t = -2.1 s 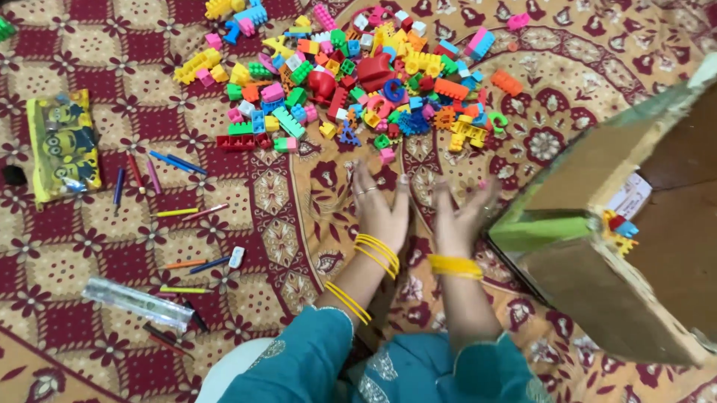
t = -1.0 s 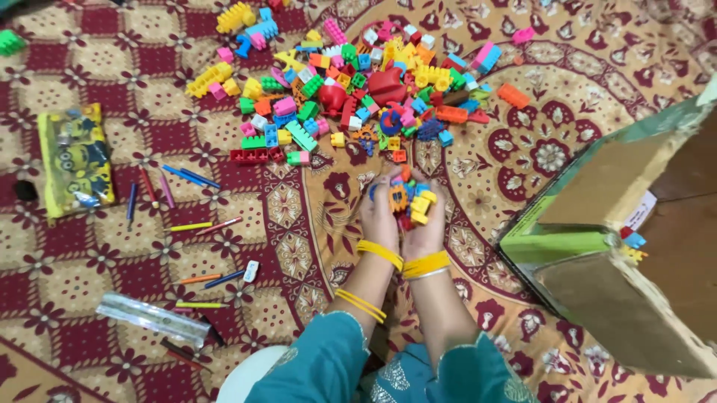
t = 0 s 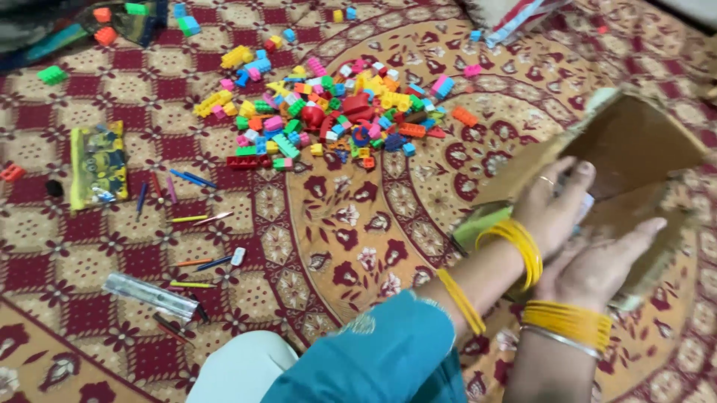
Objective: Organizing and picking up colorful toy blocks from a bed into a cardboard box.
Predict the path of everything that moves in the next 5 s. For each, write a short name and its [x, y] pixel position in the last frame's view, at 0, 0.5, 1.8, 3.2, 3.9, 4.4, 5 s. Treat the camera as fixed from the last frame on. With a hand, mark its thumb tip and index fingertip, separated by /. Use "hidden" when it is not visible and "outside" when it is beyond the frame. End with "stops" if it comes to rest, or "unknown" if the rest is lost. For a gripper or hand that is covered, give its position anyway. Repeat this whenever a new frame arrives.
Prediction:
handful of green, blue and pink blocks: [264, 153] [264, 153] [359, 212] hidden hidden hidden hidden
left hand: [588, 169]/[566, 164] [294, 183]/[250, 161] [330, 188]/[348, 174] [348, 172]/[326, 165] [358, 129]/[349, 116] [340, 133]/[350, 121] [343, 135]/[358, 118]
right hand: [649, 228]/[622, 199] [327, 190]/[328, 183] [390, 186]/[364, 175] [404, 176]/[409, 167] [387, 130]/[398, 120] [399, 137]/[379, 124] [401, 138]/[381, 122]

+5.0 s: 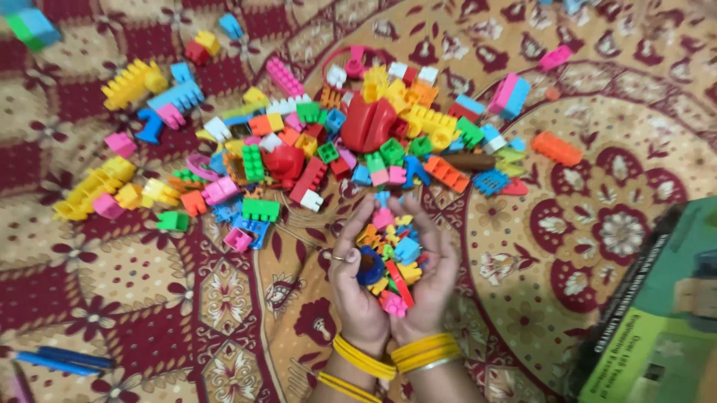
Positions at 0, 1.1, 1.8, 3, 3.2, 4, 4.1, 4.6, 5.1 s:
handful of colorful blocks and gears: [388, 257] outside hidden hidden hidden hidden hidden hidden hidden
handful of green, blue and orange blocks: hidden hidden hidden [389, 200] [377, 224] [457, 346] [557, 357] outside hidden
left hand: [352, 253]/[372, 206] outside outside [355, 187]/[361, 174] [352, 209]/[363, 195] [426, 320]/[441, 300] [519, 324]/[531, 296] outside [549, 308]/[554, 276]
right hand: [453, 232]/[411, 201] outside outside [420, 183]/[418, 169] [403, 222]/[400, 198] [506, 321]/[460, 299] [621, 336]/[561, 294] outside outside/[628, 292]

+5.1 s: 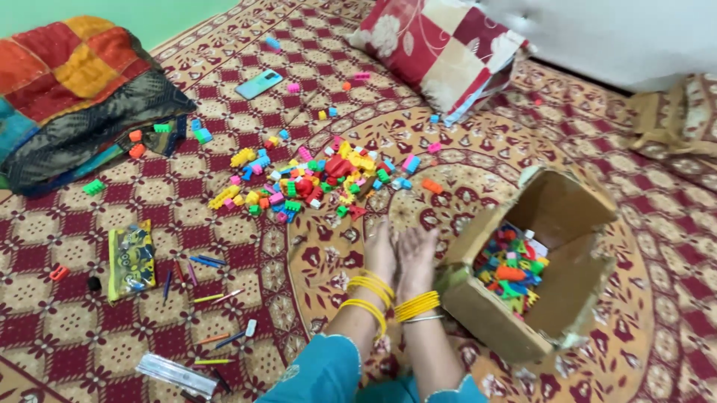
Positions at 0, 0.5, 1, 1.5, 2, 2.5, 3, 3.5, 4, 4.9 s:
handful of yellow, green and red blocks: hidden [352, 213] [345, 190] [351, 233] [358, 276] [440, 249] [507, 230] hidden hidden hidden
light green toy gear: hidden hidden hidden [331, 217] [334, 263] [410, 221] [386, 204] [386, 204] [386, 204] hidden
long orange block: [432, 187] [432, 187] [432, 187] [432, 187] [432, 187] [432, 187] [432, 187] [432, 187] [432, 187] [378, 227]
left hand: [383, 221]/[395, 219] [330, 228]/[328, 221] [335, 188]/[332, 182] [343, 226]/[343, 220] [341, 264]/[344, 258] [424, 228]/[426, 219] [498, 194]/[499, 207] [386, 216]/[393, 212] [369, 255]/[350, 232] [363, 254]/[346, 228]
right hand: [439, 232]/[419, 222] [387, 232]/[384, 228] [362, 176]/[356, 175] [360, 223]/[355, 218] [374, 262]/[360, 258] [463, 242]/[448, 229] [559, 239]/[516, 230] [430, 223]/[411, 215] [374, 233]/[427, 218] [368, 229]/[373, 233]

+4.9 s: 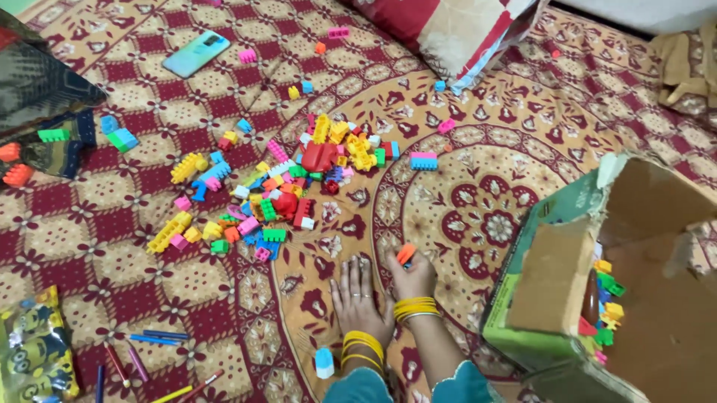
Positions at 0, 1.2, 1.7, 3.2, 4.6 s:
torn cardboard box: [611, 285] [577, 286] [554, 271] [566, 251] [577, 288]
left hand: [389, 294]/[363, 259] [366, 338]/[362, 319] [531, 284]/[533, 245] [527, 321]/[528, 279] [541, 284]/[557, 268]
right hand: [388, 252]/[395, 255] [482, 320]/[503, 292] [461, 342]/[473, 319] [530, 290]/[518, 299] [525, 303]/[532, 291]

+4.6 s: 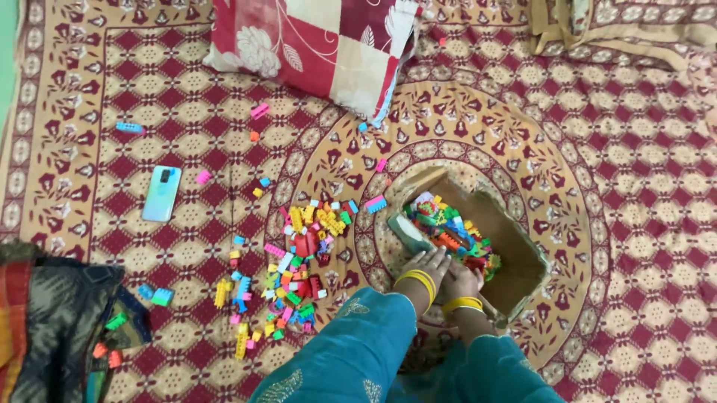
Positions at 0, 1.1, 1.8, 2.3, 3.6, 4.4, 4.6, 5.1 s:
torn cardboard box: [470, 244] [457, 240] [457, 234] stops
handful of red and green blocks: hidden [300, 302] [284, 301] [289, 297] hidden hidden hidden hidden
handful of green, orange and pink blocks: hidden hidden hidden hidden [275, 333] [273, 314] [285, 315] [312, 309]
left hand: [438, 271]/[447, 254] [426, 257]/[431, 249] [275, 324]/[260, 333] [292, 305]/[289, 301] [328, 302]/[319, 289] [258, 311]/[255, 311] [273, 310]/[271, 303] [301, 301]/[294, 293]
right hand: [441, 270]/[444, 259] [425, 263]/[426, 254] [289, 291]/[289, 277] [297, 301]/[291, 292] [337, 302]/[328, 288] [273, 307]/[271, 286] [282, 302]/[274, 294] [316, 284]/[302, 285]

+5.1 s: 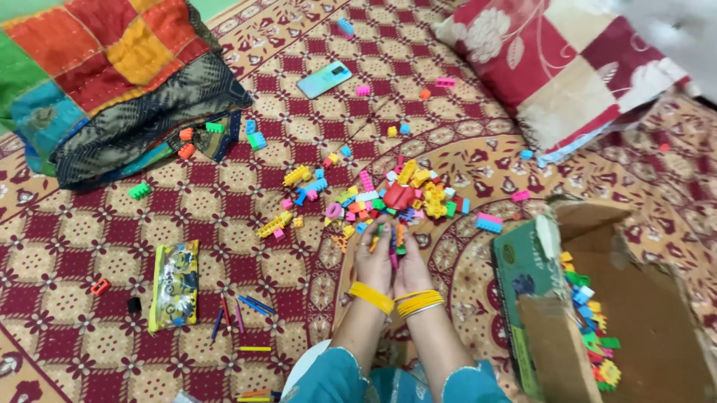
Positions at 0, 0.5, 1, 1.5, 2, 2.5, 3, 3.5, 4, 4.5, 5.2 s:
handful of green, orange and pink blocks: [392, 241] [647, 295] [638, 286] hidden hidden hidden hidden hidden hidden hidden hidden
handful of pink, orange, green and blue blocks: hidden hidden hidden [367, 196] [367, 196] [369, 203] [386, 234] [518, 235] hidden hidden hidden
handful of green, white and blue blocks: hidden hidden hidden hidden hidden hidden hidden hidden [390, 191] [390, 191] [380, 170]
left hand: [385, 230]/[383, 220] [635, 264]/[644, 257] [655, 289]/[647, 273] [519, 242]/[513, 214] [364, 193]/[337, 172] [366, 201]/[355, 188] [369, 223]/[372, 212] [502, 212]/[508, 199] [648, 267]/[634, 250] [527, 210]/[532, 199] [369, 166]/[352, 158]
right hand: [406, 231]/[390, 224] [653, 288]/[627, 269] [682, 307]/[635, 296] [535, 237]/[527, 214] [407, 205]/[419, 192] [381, 206]/[390, 197] [402, 213]/[386, 206] [548, 217]/[521, 205] [672, 297]/[656, 283] [536, 215]/[534, 194] [393, 167]/[405, 154]

